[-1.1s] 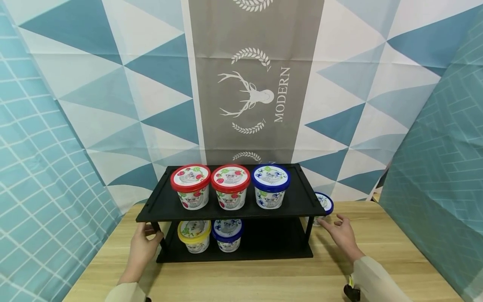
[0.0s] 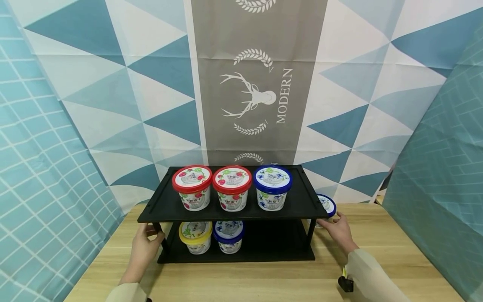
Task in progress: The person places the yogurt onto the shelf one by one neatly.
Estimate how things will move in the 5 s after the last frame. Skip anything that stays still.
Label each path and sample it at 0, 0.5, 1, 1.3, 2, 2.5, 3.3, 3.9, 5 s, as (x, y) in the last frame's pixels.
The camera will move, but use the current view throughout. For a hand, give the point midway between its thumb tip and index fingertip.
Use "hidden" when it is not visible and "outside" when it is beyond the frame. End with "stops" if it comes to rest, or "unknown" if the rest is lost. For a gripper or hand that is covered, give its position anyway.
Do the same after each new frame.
white yogurt tub with blue lid: (325, 210) (325, 209) (325, 210) (326, 209) (325, 210) (326, 211) (331, 215) (335, 220) (340, 228)
right hand: (327, 218) (325, 217) (321, 216) (320, 215) (319, 212) (316, 210) (328, 216) (336, 222) (340, 229)

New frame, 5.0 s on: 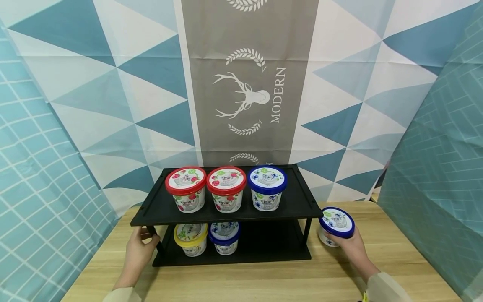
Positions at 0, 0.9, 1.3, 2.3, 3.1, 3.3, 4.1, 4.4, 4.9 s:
white yogurt tub with blue lid: (336, 226) (338, 232) (340, 234) (337, 241) (332, 245) (331, 246) (326, 250) (322, 252) (316, 253)
right hand: (336, 228) (340, 234) (341, 236) (336, 243) (332, 248) (331, 249) (326, 254) (321, 256) (315, 257)

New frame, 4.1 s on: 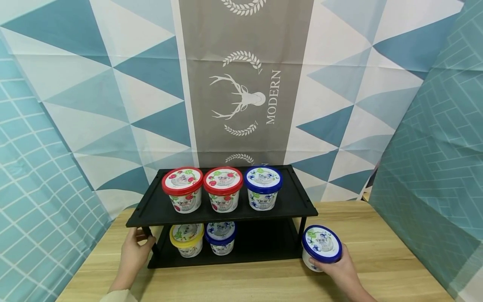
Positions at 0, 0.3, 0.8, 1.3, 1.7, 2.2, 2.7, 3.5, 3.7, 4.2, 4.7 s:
white yogurt tub with blue lid: (321, 248) (316, 250) (311, 251) (309, 250) (305, 251) (299, 249) (293, 249) (284, 246) (283, 245) (279, 243) (275, 241)
right hand: (320, 252) (316, 254) (310, 255) (308, 254) (304, 255) (298, 254) (292, 252) (282, 248) (280, 248) (275, 246) (273, 243)

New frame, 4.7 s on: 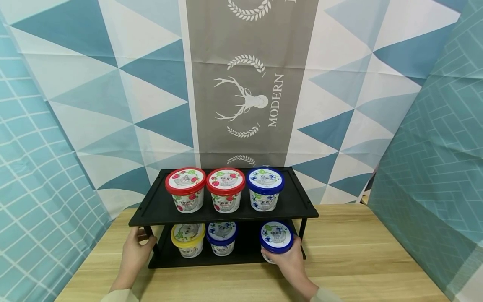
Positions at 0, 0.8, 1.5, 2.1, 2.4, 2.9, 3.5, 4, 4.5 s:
white yogurt tub with blue lid: (275, 242) (271, 239) (267, 238) (264, 237) (262, 236) (261, 236) (259, 235) stops
right hand: (273, 244) (268, 240) (264, 238) (261, 237) (260, 237) unknown

